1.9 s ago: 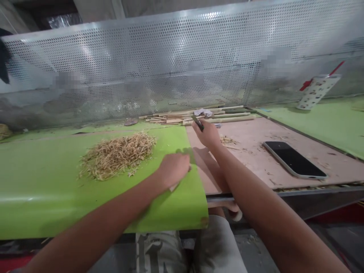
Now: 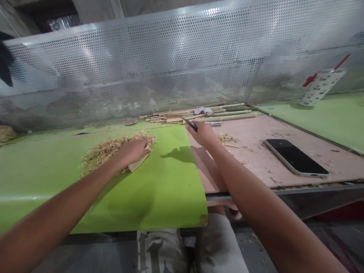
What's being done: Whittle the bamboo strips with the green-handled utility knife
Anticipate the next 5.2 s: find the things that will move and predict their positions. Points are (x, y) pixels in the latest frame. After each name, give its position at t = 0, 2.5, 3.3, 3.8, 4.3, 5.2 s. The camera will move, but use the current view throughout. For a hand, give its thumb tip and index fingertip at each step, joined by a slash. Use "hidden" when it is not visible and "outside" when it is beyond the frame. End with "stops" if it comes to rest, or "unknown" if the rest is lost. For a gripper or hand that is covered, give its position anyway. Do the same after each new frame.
green-handled utility knife: (193, 127) hidden (183, 139) (182, 141) (184, 149) (185, 150)
short flat bamboo strip: (139, 160) (173, 143) (171, 141) (174, 144) (172, 145) (173, 150)
left hand: (151, 147)/(150, 148) (174, 129)/(171, 133) (172, 129)/(169, 132) (176, 129)/(175, 134) (176, 128)/(178, 140) (177, 127)/(180, 139)

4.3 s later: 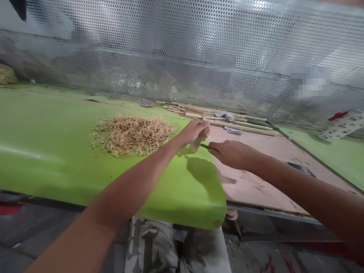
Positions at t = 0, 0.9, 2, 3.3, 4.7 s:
green-handled utility knife: (208, 147) (207, 148) (205, 147) (230, 132) (209, 132)
short flat bamboo strip: (200, 139) (198, 145) (200, 143) (208, 135) (199, 128)
left hand: (212, 122)/(208, 135) (211, 122)/(210, 136) (210, 121)/(210, 132) (216, 128)/(212, 130) (197, 136)/(202, 133)
right hand: (208, 151)/(211, 154) (206, 153)/(206, 151) (203, 151)/(204, 153) (220, 128)/(224, 129) (206, 133)/(209, 120)

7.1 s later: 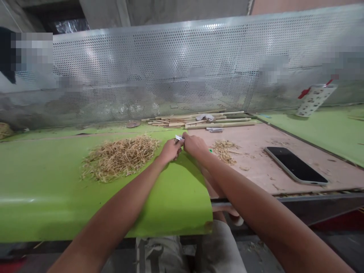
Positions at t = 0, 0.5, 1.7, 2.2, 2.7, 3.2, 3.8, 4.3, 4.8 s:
green-handled utility knife: (183, 140) (183, 140) (183, 141) (182, 143) (183, 139) (184, 136) (191, 138) (194, 135) (188, 144)
short flat bamboo strip: (178, 145) (178, 144) (175, 142) (175, 143) (176, 143) (177, 142) (175, 139) (177, 135) (175, 142)
left hand: (185, 139)/(181, 147) (185, 139)/(181, 150) (185, 144)/(181, 143) (185, 144)/(181, 145) (183, 141)/(181, 146) (185, 140)/(180, 146) (181, 145)/(181, 137) (174, 134)/(170, 129) (176, 134)/(176, 137)
right hand: (184, 142)/(184, 139) (186, 141)/(185, 139) (185, 142)/(184, 138) (185, 144)/(184, 140) (187, 141)/(187, 138) (188, 138)/(188, 135) (189, 141)/(187, 135) (185, 136)/(190, 140) (185, 148)/(185, 148)

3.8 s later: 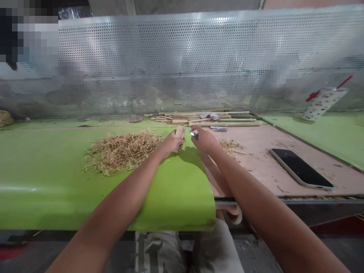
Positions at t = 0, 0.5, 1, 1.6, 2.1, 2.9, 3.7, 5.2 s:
green-handled utility knife: (195, 136) (199, 132) (192, 142) (193, 138) (190, 140) stops
left hand: (185, 141)/(185, 134) (178, 130)/(175, 125) (180, 130)/(180, 134) (183, 139)/(185, 135) (190, 142)/(185, 136) (189, 141)/(187, 138) (192, 142)/(186, 139) (191, 145)/(188, 137)
right hand: (193, 138)/(191, 132) (190, 133)/(194, 138) (189, 146)/(189, 145) (191, 141)/(193, 142) (189, 143)/(189, 131) (189, 141)/(187, 134) (189, 142)/(186, 129) (189, 144)/(187, 132)

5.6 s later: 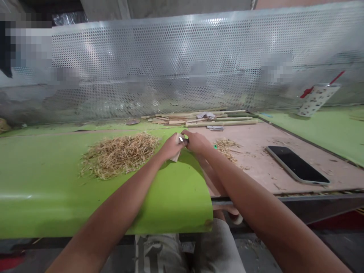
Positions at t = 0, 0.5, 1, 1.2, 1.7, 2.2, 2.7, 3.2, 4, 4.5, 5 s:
green-handled utility knife: (186, 140) (186, 141) (185, 140) (185, 139) (189, 141) (187, 142) (193, 131) (185, 143) (185, 141) (186, 143) (184, 144)
short flat bamboo strip: (177, 149) (178, 147) (177, 149) (177, 149) (176, 145) (171, 143) (181, 137) stops
left hand: (187, 143)/(183, 141) (188, 144)/(184, 141) (190, 141)/(183, 143) (189, 140)/(183, 143) (185, 149)/(180, 139) (179, 147)/(172, 136) (185, 151)/(182, 141) (189, 147)/(183, 140) (187, 143)/(183, 142) (186, 149)/(184, 143) (185, 150)/(184, 144)
right hand: (186, 143)/(182, 136) (186, 144)/(182, 138) (187, 142)/(184, 141) (187, 141)/(183, 140) (185, 143)/(182, 138) (190, 142)/(186, 134) (188, 132)/(188, 134) (185, 146)/(186, 122) (185, 142)/(186, 124) (185, 147)/(185, 123) (184, 147)/(184, 126)

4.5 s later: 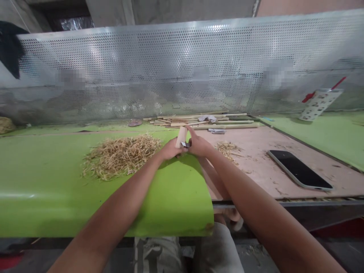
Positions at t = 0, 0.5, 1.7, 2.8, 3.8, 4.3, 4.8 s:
left hand: (188, 151)/(185, 146) (186, 152)/(185, 147) (190, 145)/(185, 143) (190, 146)/(184, 141) (191, 148)/(186, 138) (191, 147)/(186, 142) (190, 145)/(184, 143)

